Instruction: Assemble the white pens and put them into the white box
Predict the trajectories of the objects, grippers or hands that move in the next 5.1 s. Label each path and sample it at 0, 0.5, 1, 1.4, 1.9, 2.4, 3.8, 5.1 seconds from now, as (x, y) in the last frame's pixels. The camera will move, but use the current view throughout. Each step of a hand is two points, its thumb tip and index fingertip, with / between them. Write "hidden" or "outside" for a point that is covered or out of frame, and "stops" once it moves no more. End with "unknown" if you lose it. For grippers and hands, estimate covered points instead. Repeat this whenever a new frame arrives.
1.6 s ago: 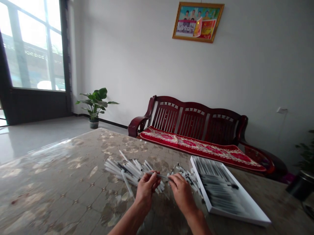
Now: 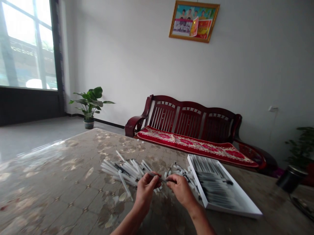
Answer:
white pen: (162, 180) (201, 168) (209, 172) hidden hidden hidden hidden hidden
white pen: hidden hidden hidden hidden (138, 172) (145, 175) (149, 178) (142, 171)
left hand: (159, 176)/(157, 175) (158, 174)/(154, 170) (152, 171)/(150, 170) (139, 168)/(141, 168) (142, 168)/(143, 168) (148, 168)/(151, 171) (151, 168)/(151, 173) (146, 169)/(144, 170)
right hand: (168, 183)/(164, 183) (205, 171)/(201, 170) (215, 173)/(210, 172) (191, 166)/(186, 165) (155, 172)/(155, 173) (161, 171)/(158, 172) (165, 177)/(160, 179) (164, 173)/(160, 170)

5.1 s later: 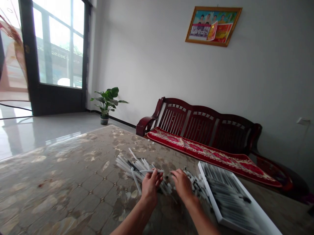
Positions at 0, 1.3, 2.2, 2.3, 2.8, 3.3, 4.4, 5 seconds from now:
white pen: (153, 172) (161, 175) (164, 180) (165, 180) (168, 183) (166, 179) (167, 176) (169, 178)
left hand: (157, 169)/(156, 171) (166, 173)/(162, 174) (170, 178)/(167, 180) (170, 177)/(167, 179) (171, 179)/(167, 180) (177, 182)/(173, 180) (164, 171)/(161, 172) (167, 174)/(164, 174)
right hand: (174, 176)/(170, 173) (174, 179)/(171, 179) (177, 180)/(174, 189) (178, 179)/(174, 188) (178, 178)/(177, 191) (183, 177)/(183, 190) (181, 177)/(179, 176) (175, 179)/(175, 178)

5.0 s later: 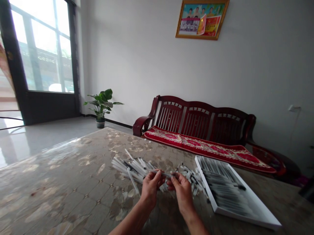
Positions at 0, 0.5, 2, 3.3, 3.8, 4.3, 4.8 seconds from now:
white pen: (164, 174) (170, 177) hidden hidden hidden hidden hidden
white pen: hidden hidden (145, 171) (155, 173) (156, 174) (160, 177) (158, 173)
left hand: (162, 171)/(160, 172) (169, 176)/(167, 174) (143, 169)/(142, 165) (159, 168)/(159, 171) (157, 171)/(158, 172) (162, 171)/(162, 175) (162, 171)/(161, 173)
right hand: (171, 175)/(171, 174) (174, 180)/(171, 179) (152, 176)/(155, 173) (187, 184)/(184, 186) (178, 178)/(174, 179) (177, 179)/(173, 181) (179, 161)/(176, 157)

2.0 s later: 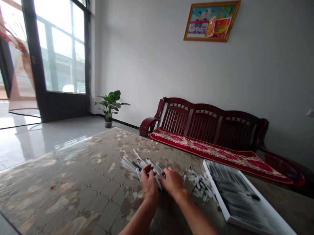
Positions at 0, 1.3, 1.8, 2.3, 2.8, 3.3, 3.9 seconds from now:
white pen: (154, 172) (164, 175) (165, 176) (168, 179) (167, 175) (165, 172) (163, 172)
left hand: (152, 170)/(150, 166) (168, 170)/(168, 173) (165, 173)/(166, 174) (171, 174)/(171, 177) (170, 174)/(170, 176) (167, 170)/(167, 172) (167, 170)/(166, 171)
right hand: (160, 178)/(163, 175) (195, 188)/(193, 190) (187, 181)/(183, 182) (186, 183)/(182, 184) (188, 164)/(184, 160) (192, 168)/(188, 169) (180, 171)/(181, 170)

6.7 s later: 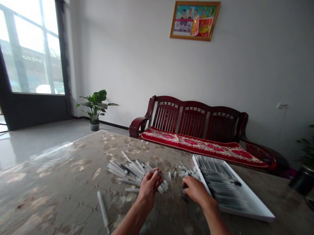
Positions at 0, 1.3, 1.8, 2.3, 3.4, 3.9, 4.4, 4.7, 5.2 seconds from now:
white pen: (156, 172) (164, 177) (179, 170) (221, 176) hidden hidden hidden hidden hidden
white pen barrel: (103, 211) (103, 211) (103, 211) (103, 211) (103, 211) (103, 211) (103, 211) (105, 205) (109, 197)
left hand: (159, 171)/(157, 170) (161, 173)/(160, 173) (166, 176)/(162, 170) (163, 174)/(160, 171) (158, 171)/(156, 170) (141, 167)/(139, 164) (135, 164)/(133, 161) (118, 159)/(117, 156) (131, 188)/(124, 180)
right hand: (186, 191)/(183, 188) (167, 180)/(168, 180) (185, 174)/(182, 172) (227, 177)/(222, 174) (206, 178)/(207, 170) unknown

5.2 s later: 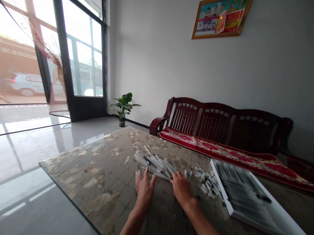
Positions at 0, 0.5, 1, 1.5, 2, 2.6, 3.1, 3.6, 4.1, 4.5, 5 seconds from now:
white pen barrel: (137, 178) (154, 170) (160, 164) (163, 166) (164, 167) (170, 172) (159, 161) (168, 168) (169, 169) (170, 170) (172, 171)
left hand: (152, 176)/(146, 168) (161, 165)/(160, 169) (164, 160)/(163, 162) (165, 161)/(165, 165) (166, 163)/(165, 166) (176, 168)/(175, 172) (163, 161)/(162, 161) (172, 167)/(170, 167) (175, 168)/(172, 169) (176, 169)/(173, 170) (176, 170)/(174, 171)
right hand: (173, 181)/(171, 180) (173, 177)/(170, 179) (180, 181)/(174, 180) (185, 177)/(180, 176) (185, 177)/(179, 175) (177, 172)/(177, 163) (173, 177)/(168, 175) (179, 173)/(180, 174) (181, 174)/(181, 174) stops

